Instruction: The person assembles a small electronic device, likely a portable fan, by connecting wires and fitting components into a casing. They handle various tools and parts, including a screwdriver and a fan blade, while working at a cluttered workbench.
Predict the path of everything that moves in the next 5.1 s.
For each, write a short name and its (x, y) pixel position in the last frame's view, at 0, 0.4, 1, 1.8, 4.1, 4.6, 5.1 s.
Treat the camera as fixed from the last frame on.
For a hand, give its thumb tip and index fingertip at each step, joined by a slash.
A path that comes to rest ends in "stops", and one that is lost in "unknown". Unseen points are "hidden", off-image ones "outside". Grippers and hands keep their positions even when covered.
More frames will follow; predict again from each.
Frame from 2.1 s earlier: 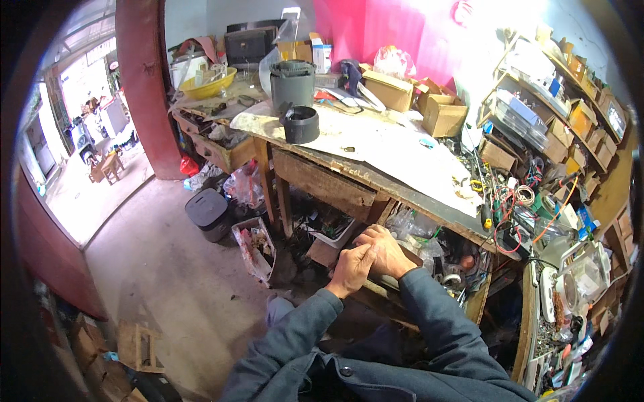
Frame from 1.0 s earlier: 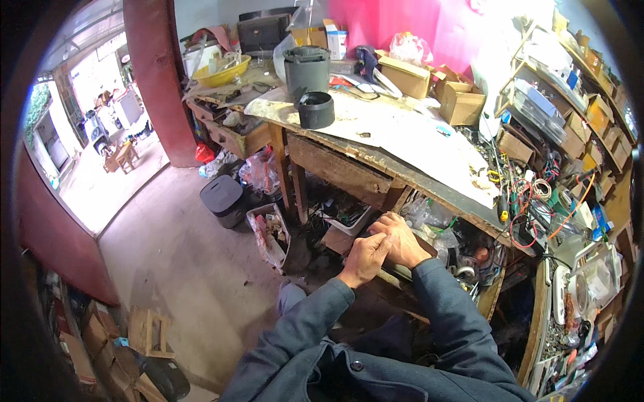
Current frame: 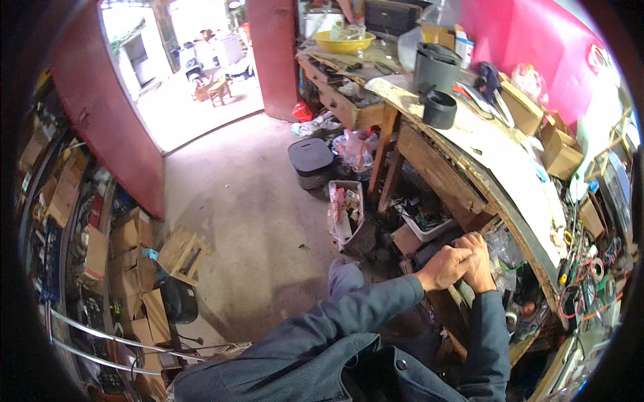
dark gray plastic casing: (436, 69) (436, 69) (436, 69) (436, 69) (485, 87) (511, 158) (552, 195)
black inner motor housing: hidden hidden hidden hidden (472, 93) (496, 169) (547, 186)
left hand: (476, 257)/(466, 262) (470, 257)/(460, 263) (472, 258)/(460, 264) (438, 93)/(431, 84) (464, 113)/(467, 111) (481, 194)/(488, 189) (539, 216)/(551, 204)
right hand: (454, 253)/(455, 246) (449, 255)/(451, 246) (450, 254)/(452, 246) (417, 249)/(426, 249) (423, 246)/(431, 251) (434, 243)/(437, 237) (431, 241)/(435, 241)

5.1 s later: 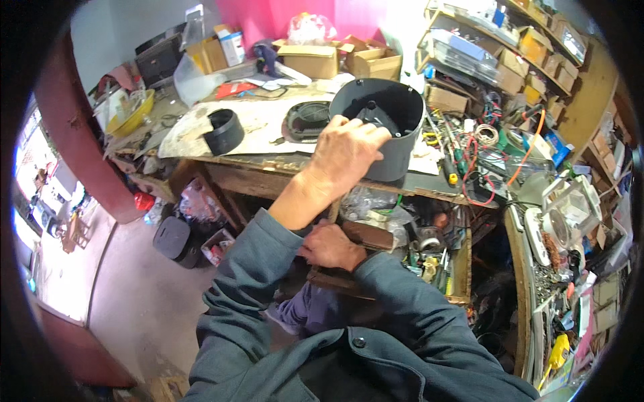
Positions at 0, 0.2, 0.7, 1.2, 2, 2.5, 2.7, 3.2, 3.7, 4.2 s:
dark gray plastic casing: (380, 126) (393, 133) (388, 137) (388, 137) (388, 137) (388, 137) (388, 137) (388, 137) (374, 137) (344, 246)
black inner motor housing: (374, 117) hidden hidden hidden hidden hidden hidden (388, 122) (365, 133) (331, 253)
curved ribbed black plastic piece: hidden hidden (236, 264) (236, 264) (236, 264) (240, 266) (239, 265) (269, 244) (268, 263) (268, 269)
left hand: (377, 159)/(382, 140) (394, 148)/(401, 122) (237, 279)/(233, 275) (264, 310)/(256, 311) (241, 276)/(237, 274) (232, 272)/(226, 264) (238, 269)/(230, 266) (266, 247)/(253, 244) (264, 261)/(260, 248) (259, 261)/(281, 254)
right hand: (300, 250)/(304, 246) (306, 252)/(310, 246) (296, 234)/(306, 231) (307, 235)/(308, 231) (317, 241)/(316, 236) (311, 243)/(314, 239) (307, 246)/(315, 241) (299, 233)/(301, 226) (387, 178)/(398, 164) (368, 301)/(370, 292)

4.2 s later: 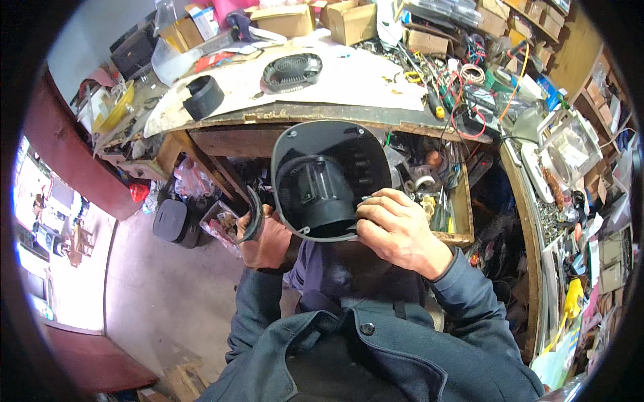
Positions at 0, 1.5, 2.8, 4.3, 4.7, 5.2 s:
dark gray plastic casing: (330, 181) (308, 177) (306, 173) (316, 178) (311, 175) (306, 175)
black inner motor housing: (320, 194) (386, 117) (305, 183) (314, 173) (315, 174) (309, 174)
curved ribbed black plastic piece: (254, 214) (261, 235) (265, 228) (273, 164) (299, 154) hidden
left hand: (247, 212)/(269, 201) (244, 243)/(244, 217) (243, 233)/(245, 204) (272, 167)/(257, 145) (300, 165)/(287, 141) (292, 170)/(292, 157)
right hand: (361, 238)/(363, 226) (355, 177)/(444, 96) (337, 208)/(334, 201) (330, 207)/(323, 198) (321, 202)/(331, 195) (328, 165)/(321, 120)

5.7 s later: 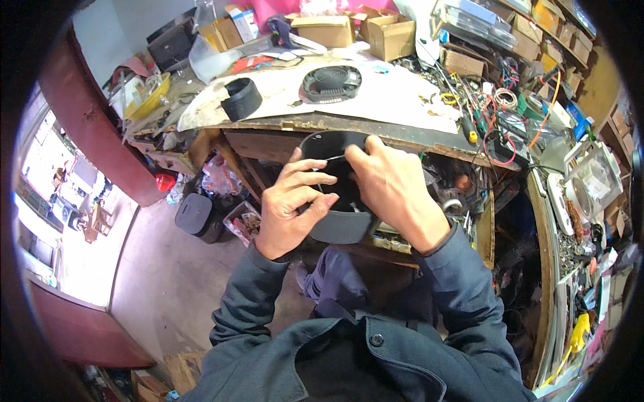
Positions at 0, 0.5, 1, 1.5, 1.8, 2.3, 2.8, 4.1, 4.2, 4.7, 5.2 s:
dark gray plastic casing: (337, 189) (345, 184) (350, 185) (343, 205) (345, 198) (347, 193) (345, 193) (350, 206) (350, 206) (364, 207) (364, 207)
black C-shaped plastic ring: (241, 98) (241, 98) (240, 93) (363, 150) (343, 168) (345, 168) (344, 172) (375, 161) (379, 159) (416, 133) (392, 141)
black inner motor housing: (340, 183) (344, 176) (344, 176) (344, 176) (344, 176) (344, 176) (344, 176) (361, 172) (364, 171) (353, 171) (332, 130)
left hand: (335, 200)/(329, 201) (277, 123)/(266, 106) (250, 102)/(244, 94) (338, 187)/(342, 168) (331, 197)/(335, 176) (321, 181)/(324, 154) (318, 180)/(316, 146) (335, 193)/(341, 179) (333, 191)/(342, 179) (332, 177)/(333, 163) (312, 157)/(301, 147)
right hand: (362, 176)/(361, 161) (353, 213)/(361, 186) (355, 230)/(353, 194) (355, 230)/(392, 176) (361, 232)/(394, 179) (369, 201)/(371, 175) (372, 208)/(372, 189) (411, 119)/(400, 107) (417, 117)/(403, 107) (455, 111)/(417, 116) (414, 119)/(400, 118)

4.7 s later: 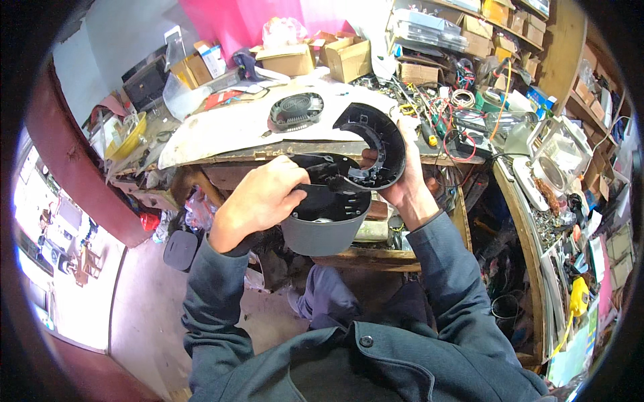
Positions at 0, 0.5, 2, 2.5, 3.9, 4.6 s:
dark gray plastic casing: (322, 209) (322, 209) (320, 209) (318, 207) (317, 202) (308, 207)
black C-shaped plastic ring: (372, 147) (349, 157) hidden hidden (339, 201) (339, 201)
vented fan grille cover: (296, 111) (296, 111) (296, 111) (296, 111) (296, 111) (326, 92)
black inner motor housing: (317, 189) (294, 156) (317, 188) (314, 188) (293, 191) (293, 191)
left hand: (301, 198)/(301, 185) (281, 182)/(270, 175) (308, 215)/(302, 202) (306, 214)/(278, 173) (307, 215)/(302, 179) (314, 216)/(272, 172)
right hand: (406, 120)/(372, 131) (367, 134)/(356, 136) (326, 179)/(323, 163) (337, 180)/(325, 166) (325, 137)/(321, 126) (357, 67)/(356, 61)

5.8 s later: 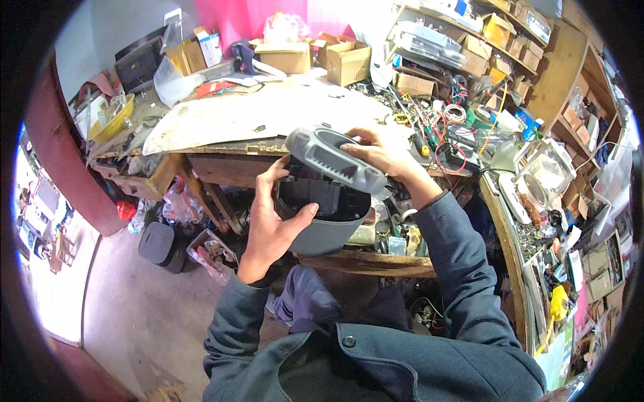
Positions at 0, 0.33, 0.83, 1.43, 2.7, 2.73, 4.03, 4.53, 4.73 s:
dark gray plastic casing: (322, 213) (328, 215) (325, 207) (315, 209) (269, 196) (269, 196) (241, 107) stops
vented fan grille cover: (335, 159) (347, 154) (334, 142) (345, 166) (263, 168) (263, 168) (238, 70) stops
left hand: (315, 207)/(291, 170) (316, 206)/(292, 172) (323, 212)/(270, 153) (258, 196)/(251, 171) (245, 209)/(268, 188) (246, 209)/(268, 189) (227, 127)/(203, 109) (239, 117)/(223, 95) (237, 116)/(223, 94)
right hand: (349, 146)/(350, 137) (362, 141)/(365, 123) (348, 158)/(362, 125) (353, 224)/(350, 181) (300, 218)/(287, 197) (299, 217)/(286, 197) (270, 79)/(248, 64) (271, 89)/(261, 55) (277, 195)/(259, 181)

